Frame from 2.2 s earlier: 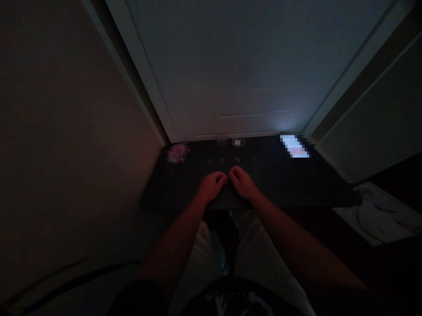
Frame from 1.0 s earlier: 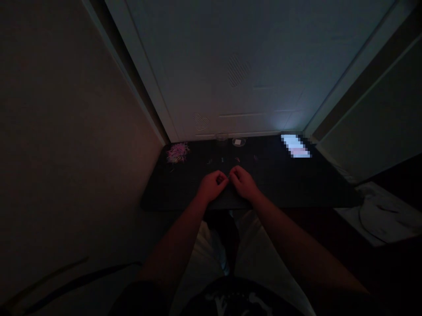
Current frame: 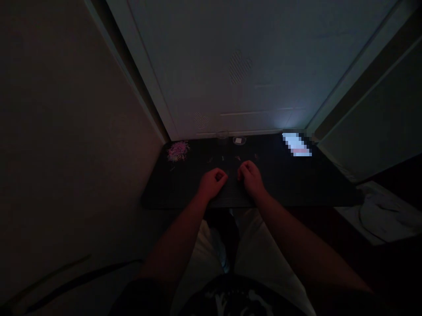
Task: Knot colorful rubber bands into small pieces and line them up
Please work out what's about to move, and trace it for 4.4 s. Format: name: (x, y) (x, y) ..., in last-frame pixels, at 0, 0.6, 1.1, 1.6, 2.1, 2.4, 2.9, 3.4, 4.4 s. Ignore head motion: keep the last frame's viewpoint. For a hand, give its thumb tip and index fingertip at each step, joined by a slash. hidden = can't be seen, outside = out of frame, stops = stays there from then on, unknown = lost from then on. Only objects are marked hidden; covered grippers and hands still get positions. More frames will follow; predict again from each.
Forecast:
small dark rubber band: (228, 176) (222, 162) hidden hidden hidden hidden hidden hidden hidden
small pale blue rubber band: (173, 168) (173, 168) hidden hidden hidden (194, 168) (229, 170) (230, 172) (232, 172)
left hand: (227, 177)/(225, 178) (223, 162)/(221, 161) (179, 170)/(177, 165) (172, 172)/(170, 171) (172, 170)/(173, 172) (193, 169)/(194, 171) (227, 171)/(228, 173) (229, 174)/(230, 175) (230, 176)/(230, 176)
right hand: (241, 165)/(242, 169) (238, 167)/(240, 170) (235, 169)/(238, 173) (233, 171)/(236, 175) (233, 172)/(236, 176) (229, 177)/(231, 177) (232, 173)/(230, 169) (231, 174)/(230, 173) (233, 171)/(233, 174)

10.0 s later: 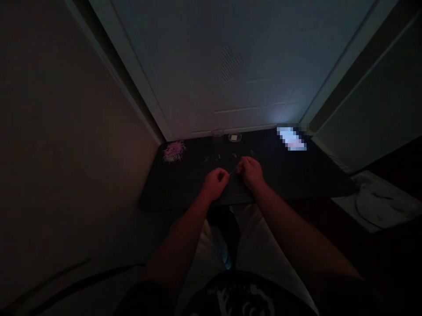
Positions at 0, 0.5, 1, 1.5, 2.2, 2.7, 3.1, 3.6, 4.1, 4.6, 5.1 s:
small pale blue rubber band: (233, 171) (229, 172) (228, 173) (227, 171) (251, 153) (254, 150) hidden hidden hidden hidden hidden
left hand: (228, 176)/(227, 178) (226, 178)/(226, 180) (225, 178)/(224, 180) (224, 175)/(224, 177) (225, 173)/(224, 173) (227, 174)/(225, 175) (227, 175)/(226, 176) (228, 176)/(227, 177) (177, 168)/(175, 167) (170, 164)/(169, 166) (165, 164)/(166, 165)
right hand: (239, 158)/(239, 168) (232, 163)/(234, 172) (229, 165)/(232, 174) (228, 167)/(230, 175) (250, 152)/(249, 155) (255, 148)/(253, 151) (253, 151)/(255, 152) (250, 152)/(251, 153) (262, 143)/(256, 152) (259, 145)/(259, 158) (258, 145)/(258, 158)

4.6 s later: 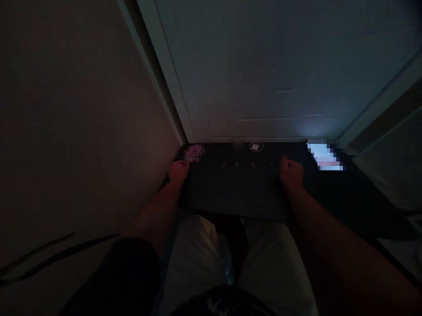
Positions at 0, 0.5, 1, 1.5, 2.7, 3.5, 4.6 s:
small purple rubber band: hidden hidden (199, 171) (237, 177) (239, 179) (243, 180) (237, 179)
left hand: (189, 164)/(188, 165) (185, 163)/(186, 164) (197, 171)/(199, 173) (234, 178)/(234, 180) (237, 183)/(238, 181) (236, 182)/(237, 184) (235, 180)/(236, 182)
right hand: (283, 157)/(282, 171) (283, 157)/(281, 171) (269, 164)/(270, 172) (240, 178)/(241, 180) (240, 181)/(239, 182) (247, 175)/(246, 178) (239, 183)/(236, 177)

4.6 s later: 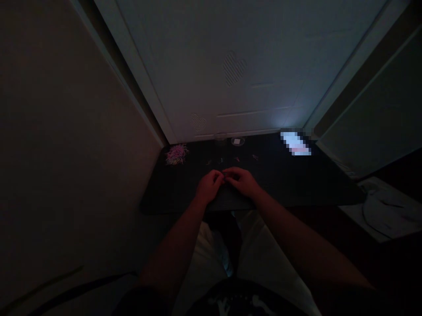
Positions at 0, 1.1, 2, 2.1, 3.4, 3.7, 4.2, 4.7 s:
right hand: (226, 179)/(222, 173) (227, 178)/(225, 177) (228, 176)/(226, 177) stops

